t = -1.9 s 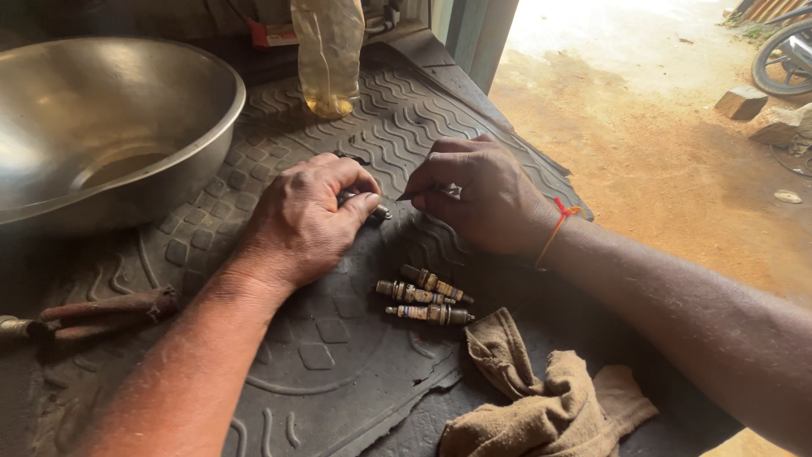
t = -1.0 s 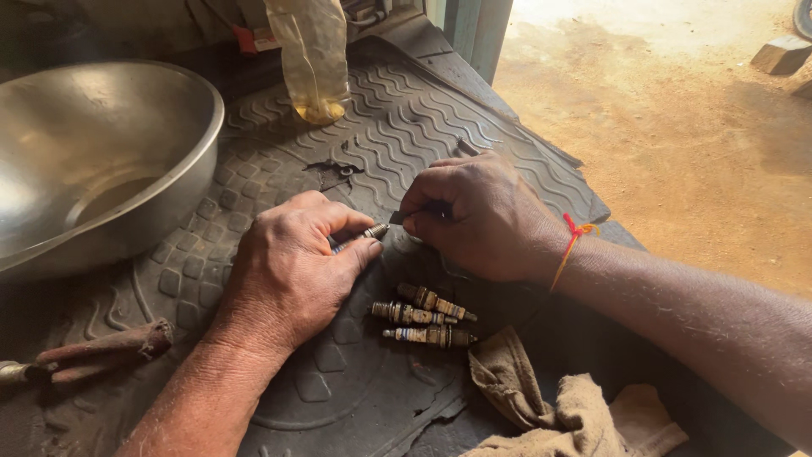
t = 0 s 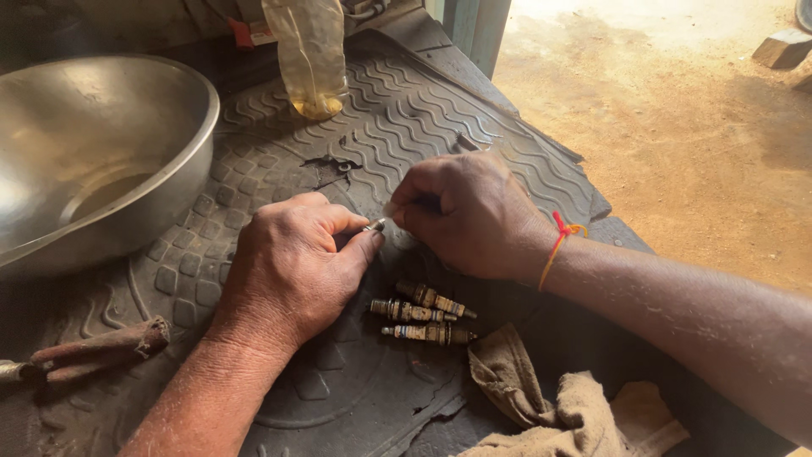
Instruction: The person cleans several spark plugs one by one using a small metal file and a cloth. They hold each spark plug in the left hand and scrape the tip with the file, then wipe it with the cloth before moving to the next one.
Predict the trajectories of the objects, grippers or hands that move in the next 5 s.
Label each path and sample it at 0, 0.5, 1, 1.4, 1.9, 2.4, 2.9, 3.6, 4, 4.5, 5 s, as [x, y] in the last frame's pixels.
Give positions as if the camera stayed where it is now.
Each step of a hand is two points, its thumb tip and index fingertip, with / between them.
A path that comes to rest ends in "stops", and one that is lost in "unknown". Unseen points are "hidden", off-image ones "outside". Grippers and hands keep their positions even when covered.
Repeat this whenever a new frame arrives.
spark plug with blue stripes: [364, 232] [361, 239] [361, 240] [363, 240] [363, 240] [366, 238] [364, 237] [359, 223] [361, 227] [331, 205] [291, 177]
small thin metal file: [400, 211] [398, 216] [398, 217] [400, 214] [396, 214] [396, 215] [400, 212] [410, 189] stops
left hand: [378, 236]/[365, 229] [377, 238]/[363, 230] [376, 239]/[362, 231] [375, 237]/[363, 231] [377, 239]/[361, 230] [381, 239]/[363, 231] [376, 240]/[362, 232] [362, 235]/[356, 212] [353, 236]/[365, 209] [334, 249]/[354, 221] [410, 329]/[408, 289]
right hand: [400, 218]/[402, 206] [402, 225]/[401, 212] [402, 227]/[401, 215] [393, 223]/[390, 212] [400, 224]/[398, 213] [398, 220]/[400, 209] [391, 219]/[395, 212] [412, 200]/[414, 191] [406, 202]/[410, 193] [411, 194]/[416, 186] [407, 195]/[416, 188]

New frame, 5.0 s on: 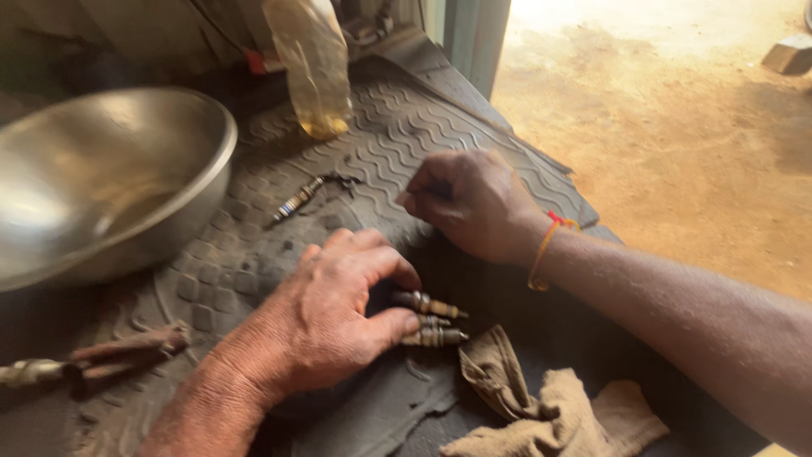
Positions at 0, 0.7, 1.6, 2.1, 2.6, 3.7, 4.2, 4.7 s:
spark plug with dark threaded end: [429, 305] [353, 231] [372, 222] [379, 216] stops
left hand: [408, 327]/[406, 291] [358, 246]/[346, 226] [386, 242]/[385, 210] [393, 233]/[384, 201] stops

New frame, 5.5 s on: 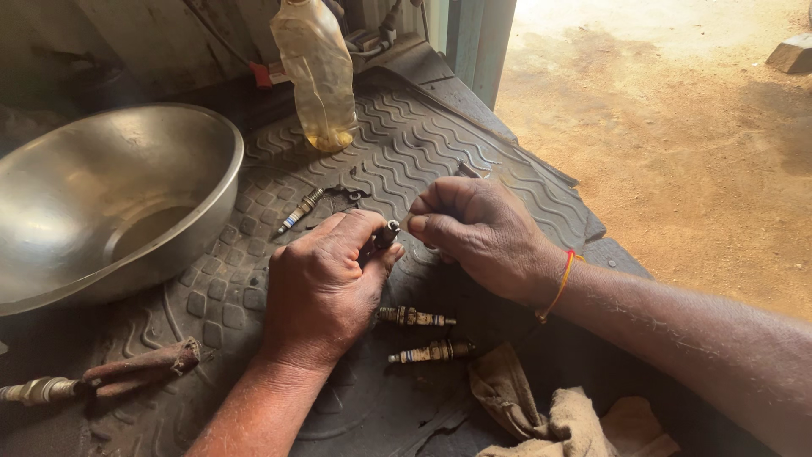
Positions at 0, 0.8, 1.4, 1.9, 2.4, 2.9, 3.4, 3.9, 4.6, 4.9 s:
right hand: [414, 222]/[414, 228] [414, 223]/[414, 227] [415, 227]/[418, 223] [415, 220]/[422, 215] [412, 221]/[420, 211] [413, 225]/[419, 216] stops

